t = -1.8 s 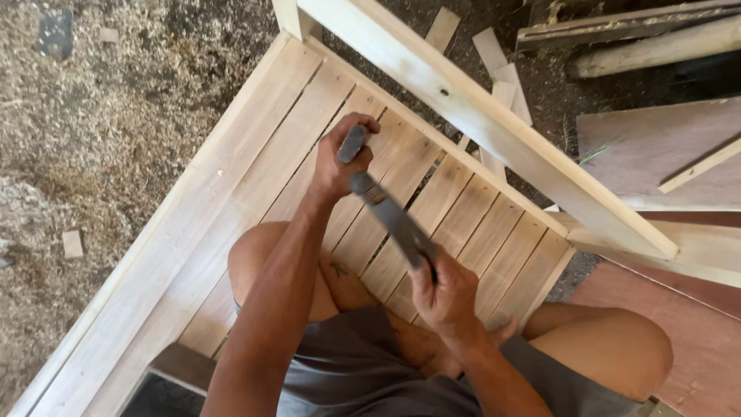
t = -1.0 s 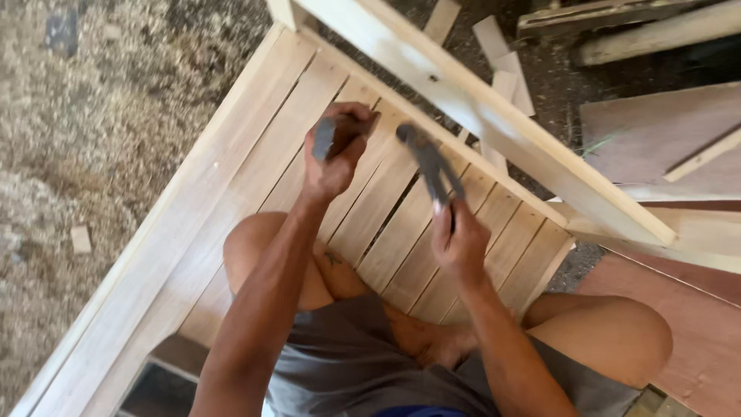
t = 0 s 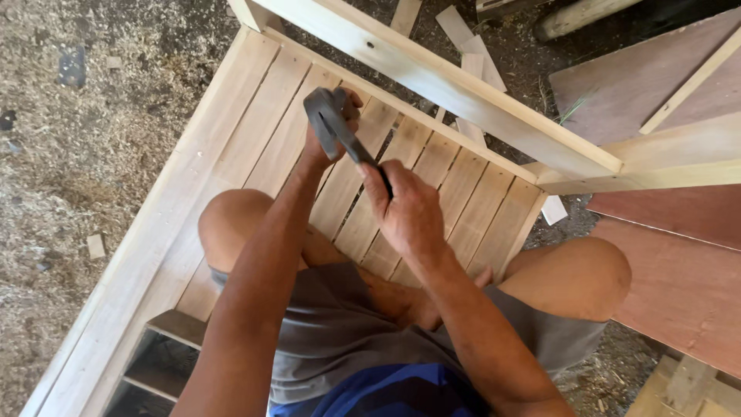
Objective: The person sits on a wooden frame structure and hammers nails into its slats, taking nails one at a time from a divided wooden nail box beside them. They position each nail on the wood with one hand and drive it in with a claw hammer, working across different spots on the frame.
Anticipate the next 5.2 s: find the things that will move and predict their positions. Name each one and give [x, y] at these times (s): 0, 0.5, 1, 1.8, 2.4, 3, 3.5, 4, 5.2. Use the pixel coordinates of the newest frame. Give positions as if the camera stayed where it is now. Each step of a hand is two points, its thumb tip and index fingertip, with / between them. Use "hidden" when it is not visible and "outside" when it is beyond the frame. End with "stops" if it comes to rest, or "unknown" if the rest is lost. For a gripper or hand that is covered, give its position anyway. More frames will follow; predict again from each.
black claw hammer: [353, 148] [359, 148] [368, 175] [434, 151] [446, 158] [405, 196] [418, 202] [416, 192] [438, 144]
reddish-brown wooden wedge: [342, 104] [346, 114] [351, 123] [350, 126] [352, 128] [336, 141] [356, 148] [348, 136] [355, 129]
left hand: [355, 116]/[358, 103] [365, 128]/[362, 114] [365, 135]/[364, 122] [359, 140]/[366, 121] [358, 143]/[365, 124] [350, 148]/[357, 130] [359, 149]/[368, 128] stops
right hand: [374, 174]/[389, 186] [365, 174]/[380, 186] [380, 188]/[388, 194] [443, 170]/[440, 184] [436, 174]/[432, 182] [408, 205]/[413, 218] [418, 218]/[422, 213] [417, 212]/[427, 223] [441, 171]/[441, 183]

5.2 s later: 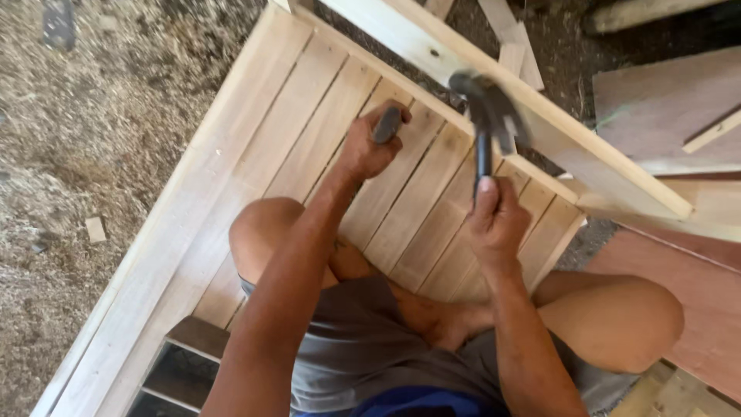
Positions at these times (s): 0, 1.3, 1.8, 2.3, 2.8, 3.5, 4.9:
black claw hammer: [483, 148] [449, 170] [474, 119] [458, 120] [432, 124] [421, 128] [428, 90]
reddish-brown wooden wedge: [388, 123] [318, 85] [359, 76] [374, 74] [371, 81] [338, 92] [310, 68]
left hand: [392, 142]/[403, 120] [344, 95]/[339, 76] [369, 92]/[375, 77] [373, 97]/[381, 76] [372, 103]/[382, 79] [360, 99]/[362, 75] [331, 81]/[331, 67]
right hand: [486, 180]/[480, 191] [449, 187]/[457, 206] [470, 168]/[464, 181] [463, 158]/[463, 172] [442, 153]/[447, 164] [428, 152]/[435, 176] [419, 119]/[424, 129]

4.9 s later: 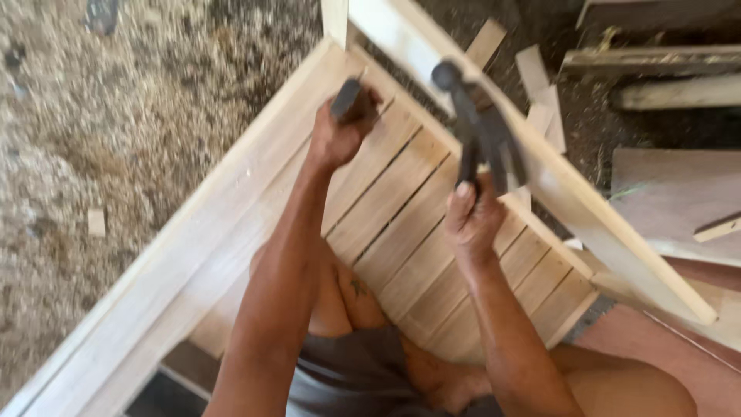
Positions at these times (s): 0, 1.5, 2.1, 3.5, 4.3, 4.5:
black claw hammer: [472, 148] [523, 248] [508, 224] [649, 362] [580, 296] [565, 289]
reddish-brown wooden wedge: [353, 102] [446, 197] [442, 208] [518, 266] [485, 271] [490, 276]
left hand: [372, 118]/[374, 104] [467, 212]/[468, 198] [459, 219]/[464, 212] [531, 277]/[544, 267] [501, 282]/[502, 261] [503, 285]/[510, 269]
right hand: [460, 176]/[459, 183] [519, 268]/[510, 275] [513, 257]/[509, 260] [620, 372]/[599, 349] [568, 315]/[560, 310] [559, 310]/[553, 296]

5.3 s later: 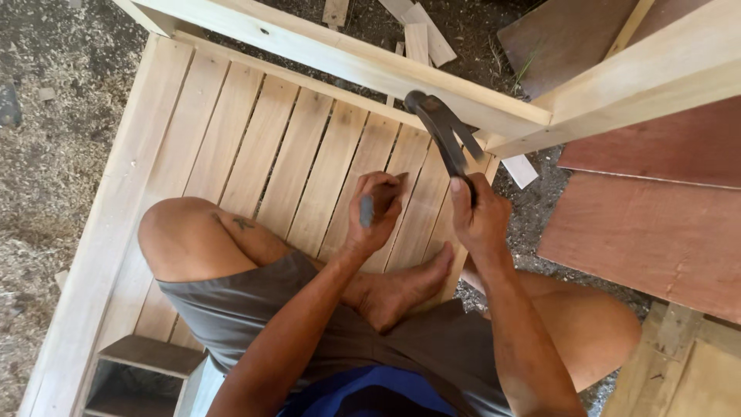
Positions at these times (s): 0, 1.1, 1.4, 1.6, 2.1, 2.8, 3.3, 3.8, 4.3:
black claw hammer: [452, 153] [380, 159] [351, 158] [332, 169] [152, 183] [116, 225] [113, 258] [201, 206] outside
reddish-brown wooden wedge: [379, 200] [346, 147] [289, 138] [235, 143] [43, 223] [122, 341] [149, 337] [180, 244] [563, 411]
left hand: [395, 199]/[392, 182] [348, 154]/[345, 141] [303, 139]/[300, 121] [257, 138]/[252, 117] [55, 208]/[21, 196] [153, 303]/[115, 308] [173, 309]/[146, 308] [218, 218]/[195, 214] outside/[549, 410]
right hand: [448, 175]/[453, 179] [385, 173]/[401, 199] [348, 173]/[369, 198] [320, 177]/[345, 202] [160, 211]/[209, 210] [126, 280]/[169, 256] [131, 298]/[164, 279] [220, 253]/[253, 240] outside

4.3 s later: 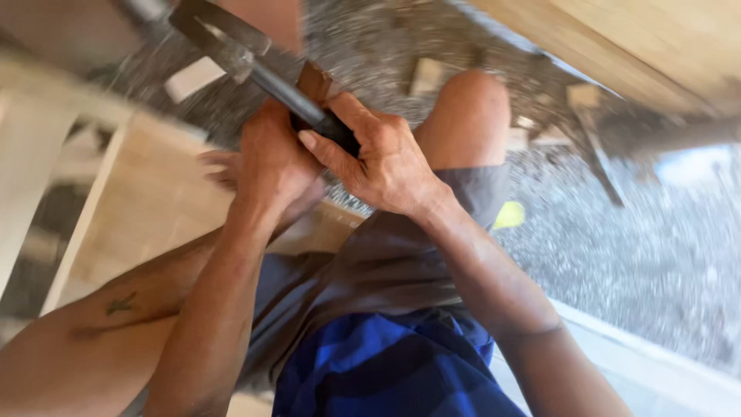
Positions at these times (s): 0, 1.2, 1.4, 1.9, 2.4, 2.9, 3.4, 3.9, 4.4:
black claw hammer: [272, 83] outside outside [500, 405] outside outside outside outside outside
reddish-brown wooden wedge: [306, 104] [429, 398] [440, 395] [542, 392] [588, 408] outside outside outside outside
left hand: [325, 127]/[315, 115] outside outside/[453, 413] outside/[567, 404] outside outside outside outside outside
right hand: [298, 138]/[322, 127] outside outside [504, 403]/[511, 413] outside outside outside outside outside

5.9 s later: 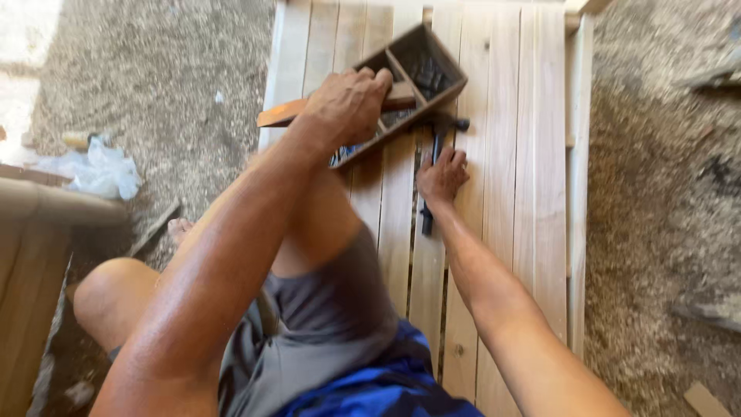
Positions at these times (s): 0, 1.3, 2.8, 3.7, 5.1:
black claw hammer: [437, 156] [530, 174] [509, 38] [549, 80] [580, 51]
reddish-brown wooden wedge: [336, 107] [394, 113] [379, 112] stops
divided wooden nail box: [380, 102] [376, 101] [352, 95] stops
left hand: [371, 100]/[378, 90] [425, 122]/[427, 95] [413, 85]/[405, 91] [483, 50]/[487, 43] [548, 35]/[554, 31]
right hand: [430, 144]/[449, 140] [515, 180]/[545, 157] [511, 58]/[520, 76] [551, 85]/[550, 104] [573, 56]/[567, 78]

